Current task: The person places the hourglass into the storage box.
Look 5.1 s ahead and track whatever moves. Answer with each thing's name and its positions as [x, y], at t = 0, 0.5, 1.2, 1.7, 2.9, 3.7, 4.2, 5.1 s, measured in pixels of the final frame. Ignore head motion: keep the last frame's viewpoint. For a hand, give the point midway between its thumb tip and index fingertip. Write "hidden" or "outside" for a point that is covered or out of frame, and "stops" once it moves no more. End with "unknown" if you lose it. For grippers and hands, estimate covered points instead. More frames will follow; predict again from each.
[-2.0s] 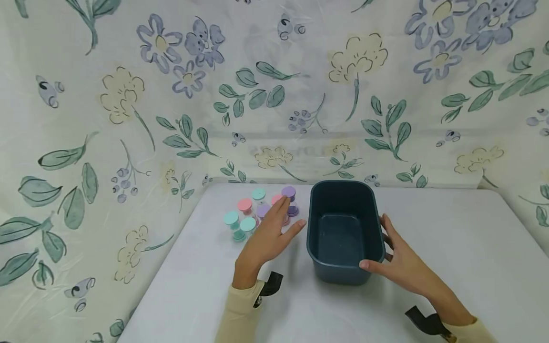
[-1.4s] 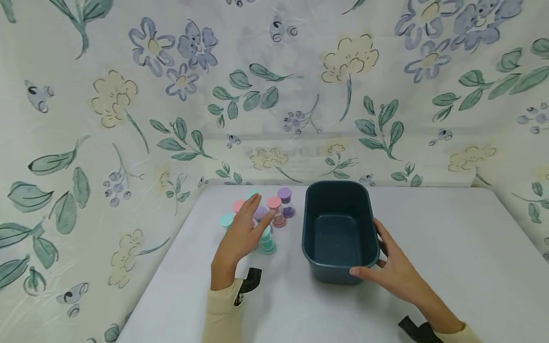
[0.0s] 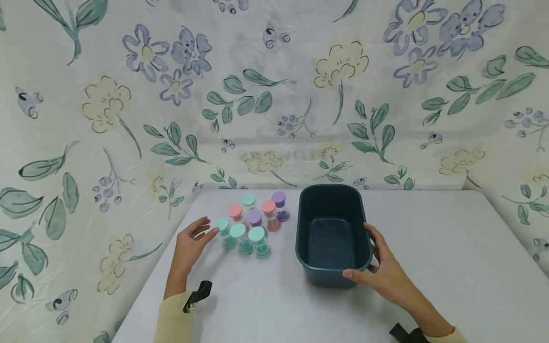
mint green hourglass: [226, 233] [226, 233] [223, 234] [212, 228] [236, 199] [280, 193] [299, 199] [318, 206]
left hand: [200, 221] [206, 224] [207, 224] [195, 217] [214, 189] [259, 182] [279, 189] [301, 196]

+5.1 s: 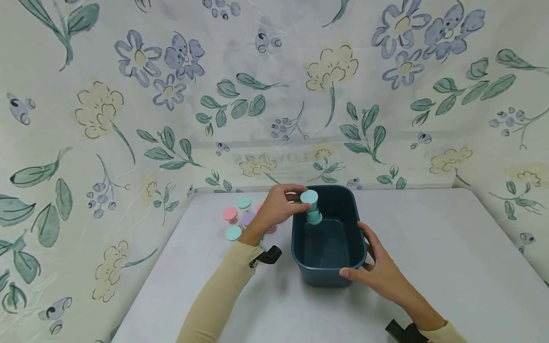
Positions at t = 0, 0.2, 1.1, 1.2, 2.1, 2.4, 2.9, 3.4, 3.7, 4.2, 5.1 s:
mint green hourglass: [311, 207] [312, 210] [313, 214] stops
left hand: [295, 198] [297, 201] [301, 208] [302, 208] [302, 215] [299, 214] [300, 211] [281, 193] [252, 193] [219, 207] [220, 228]

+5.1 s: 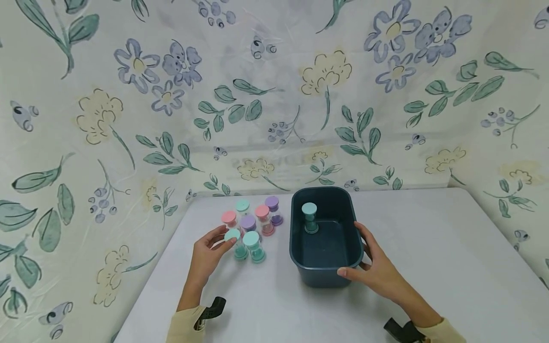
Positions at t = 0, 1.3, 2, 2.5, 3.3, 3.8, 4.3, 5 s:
mint green hourglass: [237, 244] [225, 233] [239, 209] [260, 199] [296, 202] [306, 212] [308, 221] [310, 228]
left hand: [219, 230] [209, 222] [221, 199] [242, 190] [279, 191] [290, 200] [296, 210] [299, 219]

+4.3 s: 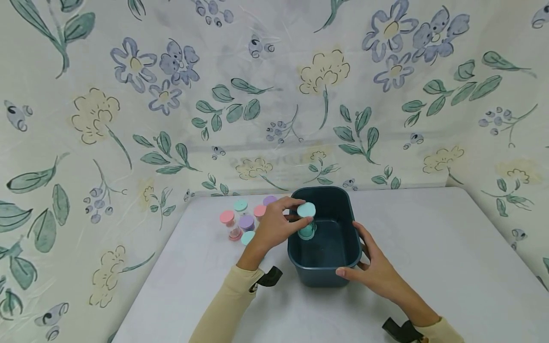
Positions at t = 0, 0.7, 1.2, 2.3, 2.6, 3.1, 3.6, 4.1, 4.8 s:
mint green hourglass: [306, 221] [309, 228] stops
left hand: [295, 210] [298, 219] [299, 229] [295, 226] [295, 226] [291, 215] [253, 202] [232, 214] [232, 233]

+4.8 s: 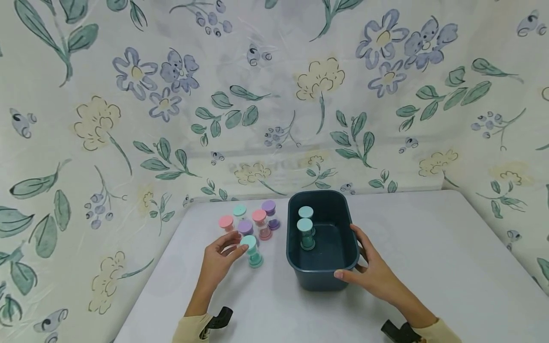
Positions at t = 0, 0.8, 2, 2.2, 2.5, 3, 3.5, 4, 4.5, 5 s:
mint green hourglass: [252, 252] [252, 250] [253, 252] [253, 250] [256, 243] [259, 231] [270, 218] [280, 213] [292, 216] [301, 227]
left hand: [231, 237] [237, 241] [239, 241] [239, 238] [240, 231] [243, 220] [250, 210] [261, 204] [274, 205] [287, 213]

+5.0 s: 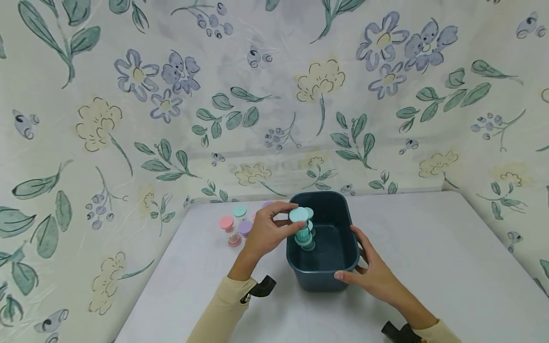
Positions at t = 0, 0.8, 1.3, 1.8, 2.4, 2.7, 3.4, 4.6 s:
mint green hourglass: [301, 227] [305, 240] [308, 246] [308, 250] stops
left hand: [287, 214] [293, 228] [296, 238] [297, 243] [296, 245] [295, 245] [296, 246] [277, 220]

